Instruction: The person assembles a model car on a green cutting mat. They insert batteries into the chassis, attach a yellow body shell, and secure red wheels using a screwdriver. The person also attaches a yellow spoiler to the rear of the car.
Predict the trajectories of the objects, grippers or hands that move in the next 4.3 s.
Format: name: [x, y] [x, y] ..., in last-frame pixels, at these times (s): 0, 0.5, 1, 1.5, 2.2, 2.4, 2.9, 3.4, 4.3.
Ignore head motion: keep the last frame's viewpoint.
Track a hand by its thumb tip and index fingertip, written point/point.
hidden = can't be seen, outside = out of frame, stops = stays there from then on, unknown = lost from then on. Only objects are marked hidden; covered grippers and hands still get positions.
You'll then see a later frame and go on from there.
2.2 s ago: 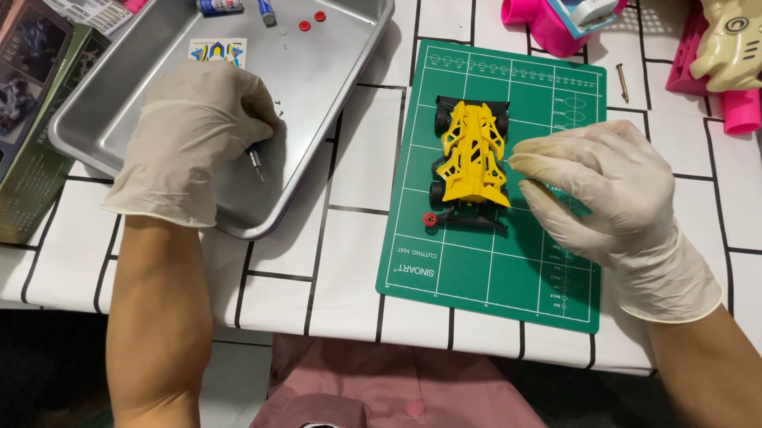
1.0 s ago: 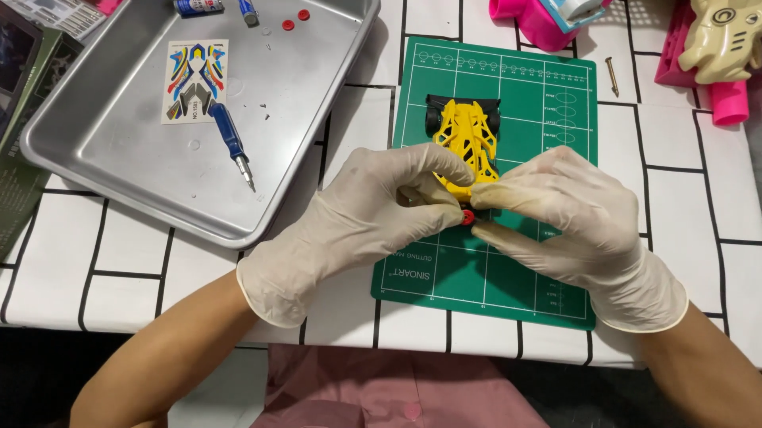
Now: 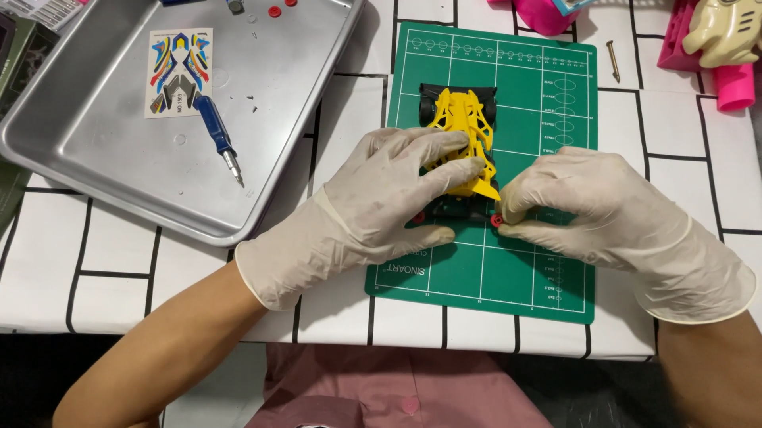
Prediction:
red roller wheel: [274, 12] [274, 12] [274, 12] [322, 19] [387, 28] [445, 68] [464, 87] [486, 76] [495, 92]
left hand: [450, 237]/[478, 167] [449, 237]/[476, 166] [373, 87]/[380, 54] [269, 16]/[270, 20] [387, 29]/[394, 14] [448, 68]/[444, 35] [454, 85]/[457, 54] [458, 58]/[445, 38] [415, 46]/[410, 32]
right hand: [501, 232]/[510, 220] [496, 230]/[513, 223] [522, 199]/[535, 181] [528, 185]/[532, 163] [540, 110]/[547, 91] [506, 91]/[522, 56] [454, 94]/[466, 49] [478, 81]/[489, 22] [492, 97]/[493, 50]

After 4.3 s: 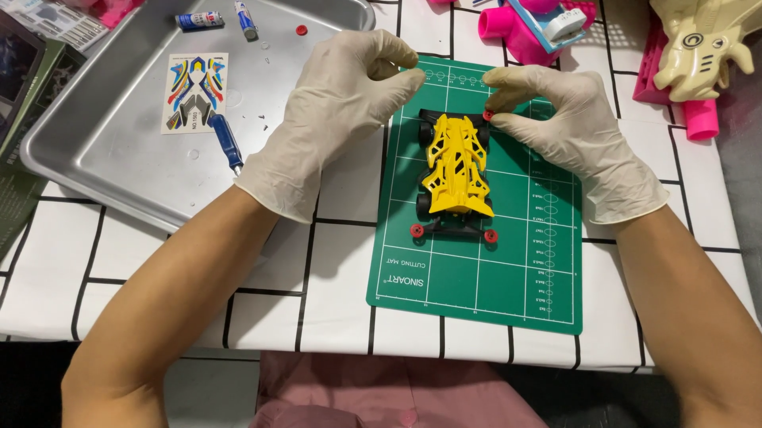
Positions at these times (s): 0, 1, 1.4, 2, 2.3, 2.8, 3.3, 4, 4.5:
red roller wheel: [301, 30] [301, 30] [301, 30] [301, 30] [301, 30] [301, 30] [316, 29] [335, 27] [392, 71]
left hand: [417, 74]/[412, 61] [456, 168]/[466, 128] [456, 170]/[460, 142] [454, 172]/[460, 141] [455, 172]/[461, 142] [456, 172]/[461, 141] [352, 18]/[362, 25] [333, 26]/[338, 15] [386, 73]/[393, 54]
right hand: [485, 120]/[486, 79] [486, 119]/[476, 111] [485, 115]/[478, 110] [489, 110]/[484, 102] [486, 111]/[482, 108] [485, 114]/[481, 109] [523, 95]/[516, 81] [535, 93]/[524, 88] [518, 89]/[510, 86]

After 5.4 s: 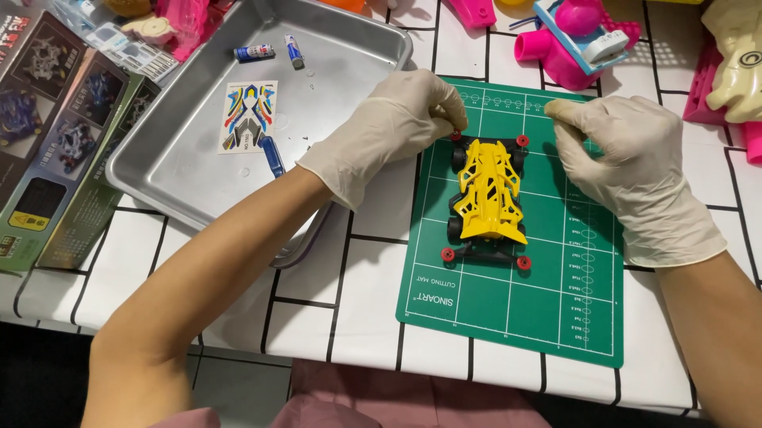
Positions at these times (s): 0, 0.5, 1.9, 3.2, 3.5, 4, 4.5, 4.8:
blue-handled screwdriver: [274, 160] [274, 160] [274, 160] [512, 112] [580, 125] [631, 88] [626, 90] [643, 104]
left hand: [447, 127]/[466, 129] [437, 121]/[462, 132] [305, 57]/[319, 50] [525, 102]/[520, 68] [590, 120]/[574, 46] [295, 137]/[308, 129] [394, 124]/[401, 117] [513, 177]/[510, 153]
right hand: [559, 111]/[549, 108] [557, 113]/[543, 114] [563, 106]/[553, 97] [546, 154]/[550, 69] [555, 151]/[579, 61] [605, 99]/[647, 12] [600, 110]/[646, 11] [595, 129]/[660, 42]

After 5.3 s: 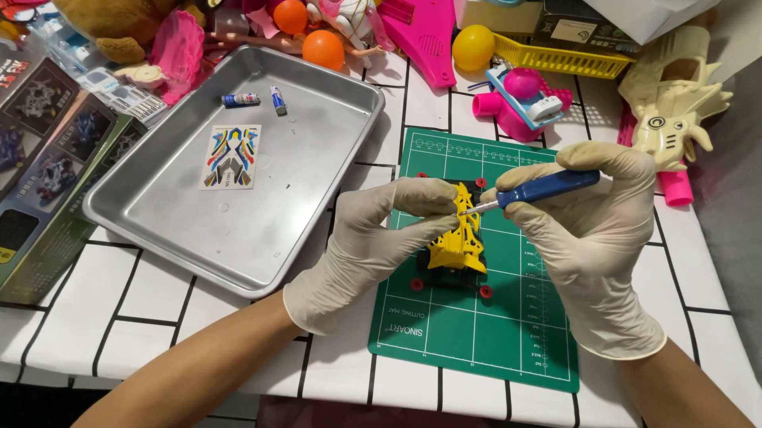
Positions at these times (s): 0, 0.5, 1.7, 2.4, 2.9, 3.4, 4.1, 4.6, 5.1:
blue-handled screwdriver: [533, 191] [525, 198] [514, 198] [511, 191] [512, 201] [433, 269] stops
tiny screw: [460, 214] [447, 216] [442, 209] [434, 209] [438, 232] hidden hidden hidden hidden
left hand: [455, 228]/[448, 199] [454, 226]/[445, 205] [447, 218]/[439, 195] [445, 214]/[436, 188] [410, 201]/[422, 189] [408, 242]/[420, 227] [429, 257]/[423, 240] [433, 261]/[424, 240] [434, 264]/[422, 241]
right hand: [504, 207]/[571, 159] [497, 211]/[561, 168] [500, 212]/[547, 168] [501, 203]/[540, 150] [508, 218]/[556, 158] [433, 283]/[433, 255] [437, 282]/[444, 252] [431, 286]/[440, 249] [431, 287]/[445, 249]

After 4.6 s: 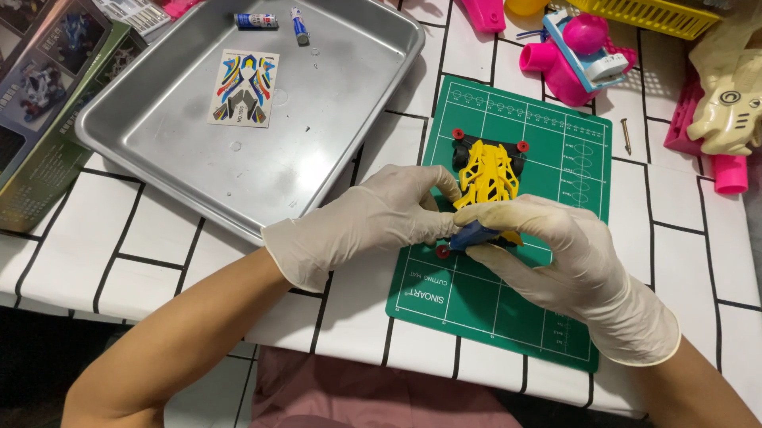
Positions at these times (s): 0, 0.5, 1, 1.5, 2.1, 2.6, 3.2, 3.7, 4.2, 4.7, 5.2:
left hand: [468, 228]/[455, 204] [471, 231]/[455, 205] [477, 234]/[456, 210] [479, 233]/[458, 207] [468, 235]/[458, 211] [479, 232]/[458, 211] [470, 234]/[457, 210] [467, 234]/[458, 211] [459, 227]/[457, 209] [473, 229]/[458, 212] [483, 226]/[458, 213]
right hand: [468, 255]/[490, 216] [466, 256]/[495, 217] [465, 256]/[501, 211] [484, 230]/[485, 202] [483, 249]/[498, 200] [480, 254]/[483, 219] [482, 248]/[481, 218] [476, 242]/[482, 216] [481, 238]/[481, 203] [486, 237]/[483, 208] [483, 244]/[478, 212]

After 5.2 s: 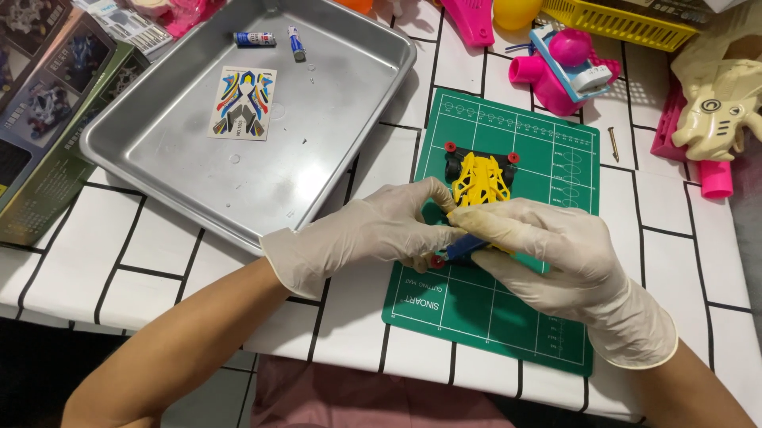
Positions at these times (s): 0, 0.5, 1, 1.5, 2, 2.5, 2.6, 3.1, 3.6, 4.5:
blue-handled screwdriver: [464, 246] [464, 251] [561, 176] [595, 157] [594, 156] [579, 208] [571, 217] [563, 219] [558, 220] [543, 227]
tiny screw: [302, 141] [302, 141] hidden hidden hidden hidden [490, 215] [491, 214] [486, 214] [478, 210]
left hand: [475, 233]/[452, 221] [473, 236]/[450, 223] [397, 159]/[403, 162] [300, 144]/[305, 145] [345, 117]/[348, 113] [477, 237]/[479, 194] [476, 234]/[475, 188] [476, 234]/[477, 185] [476, 234]/[478, 185] [475, 227]/[474, 183]
right hand: [475, 251]/[469, 219] [468, 262]/[464, 226] [562, 183]/[575, 144] [593, 153]/[608, 128] [594, 156]/[609, 125] [574, 220]/[601, 180] [566, 226]/[591, 191] [557, 231]/[580, 195] [554, 231]/[578, 197] [523, 233]/[578, 183]

